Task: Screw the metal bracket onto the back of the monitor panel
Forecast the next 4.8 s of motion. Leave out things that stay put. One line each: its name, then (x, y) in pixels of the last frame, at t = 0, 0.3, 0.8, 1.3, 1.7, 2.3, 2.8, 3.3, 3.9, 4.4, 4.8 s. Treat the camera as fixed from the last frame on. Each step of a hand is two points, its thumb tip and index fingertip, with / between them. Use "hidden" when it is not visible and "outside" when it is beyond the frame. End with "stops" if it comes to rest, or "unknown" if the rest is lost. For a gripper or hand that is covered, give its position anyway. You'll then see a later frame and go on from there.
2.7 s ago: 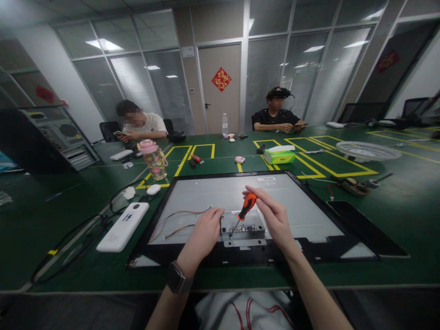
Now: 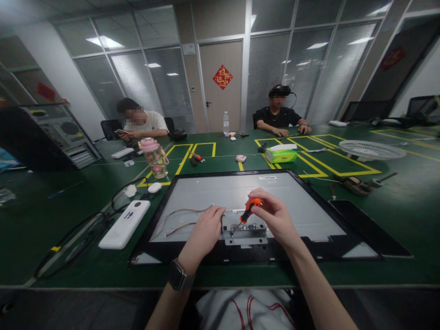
right hand: (251, 206)/(247, 195) (252, 203)/(246, 188) (252, 207)/(249, 201) (257, 207)/(251, 202) (257, 208)/(251, 204) (257, 201)/(248, 193) (256, 199)/(248, 185) (254, 201)/(248, 191) (256, 204)/(252, 202) (258, 199)/(248, 193) (256, 202)/(247, 192)

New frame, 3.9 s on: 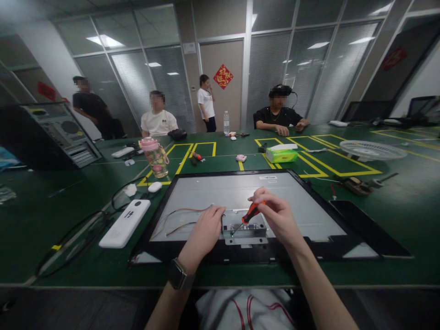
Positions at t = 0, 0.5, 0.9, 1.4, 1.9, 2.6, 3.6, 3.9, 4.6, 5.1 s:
right hand: (256, 204)/(252, 202) (259, 199)/(249, 192) (257, 202)/(247, 192) (253, 207)/(249, 198) (253, 205)/(249, 200) (256, 204)/(248, 199) (259, 200)/(249, 192) (259, 200)/(249, 194) (259, 200)/(248, 195) (259, 202)/(250, 198)

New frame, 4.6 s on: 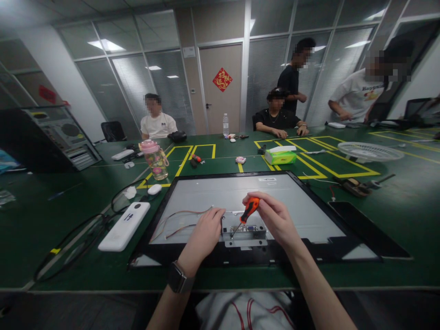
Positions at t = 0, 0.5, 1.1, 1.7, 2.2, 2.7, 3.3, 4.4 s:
right hand: (258, 202)/(247, 197) (258, 203)/(249, 200) (259, 202)/(246, 194) (255, 200)/(246, 189) (254, 201)/(249, 193) (254, 202)/(248, 194) (256, 198)/(247, 187) (257, 207)/(251, 207)

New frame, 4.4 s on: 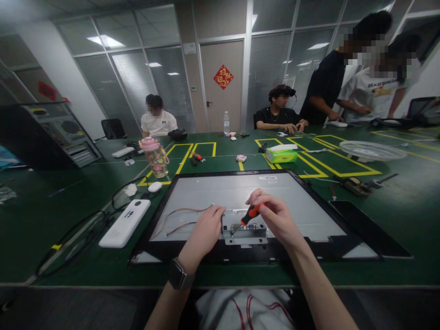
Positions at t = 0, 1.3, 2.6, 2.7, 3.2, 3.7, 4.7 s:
orange and black screwdriver: (248, 216) (246, 208) (273, 208) (273, 208) (270, 208) (264, 211) (269, 209)
right hand: (258, 205)/(252, 205) (248, 209)/(246, 188) (272, 202)/(277, 186) (272, 202)/(277, 186) (275, 202)/(272, 192) (268, 197)/(262, 198) (278, 195)/(271, 194)

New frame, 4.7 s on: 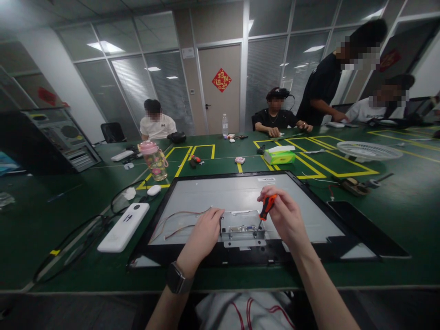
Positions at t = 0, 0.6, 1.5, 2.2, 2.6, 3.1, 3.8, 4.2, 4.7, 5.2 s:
right hand: (274, 197)/(267, 196) (268, 200)/(267, 194) (272, 198)/(270, 196) (275, 196)/(269, 185) (278, 196)/(270, 185) (276, 197)/(269, 189) (274, 198)/(271, 196) (276, 198)/(271, 196) (278, 196)/(270, 195) (279, 198)/(273, 201)

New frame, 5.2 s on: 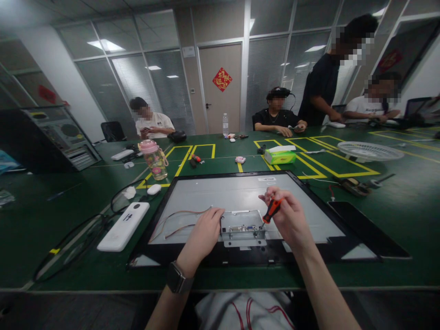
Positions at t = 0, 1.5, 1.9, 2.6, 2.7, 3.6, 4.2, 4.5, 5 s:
right hand: (280, 198)/(274, 201) (274, 198)/(270, 191) (275, 197)/(269, 191) (270, 198)/(272, 191) (271, 198)/(272, 195) (278, 197)/(272, 194) (269, 200)/(269, 192) (273, 197)/(272, 191) (280, 196)/(274, 194)

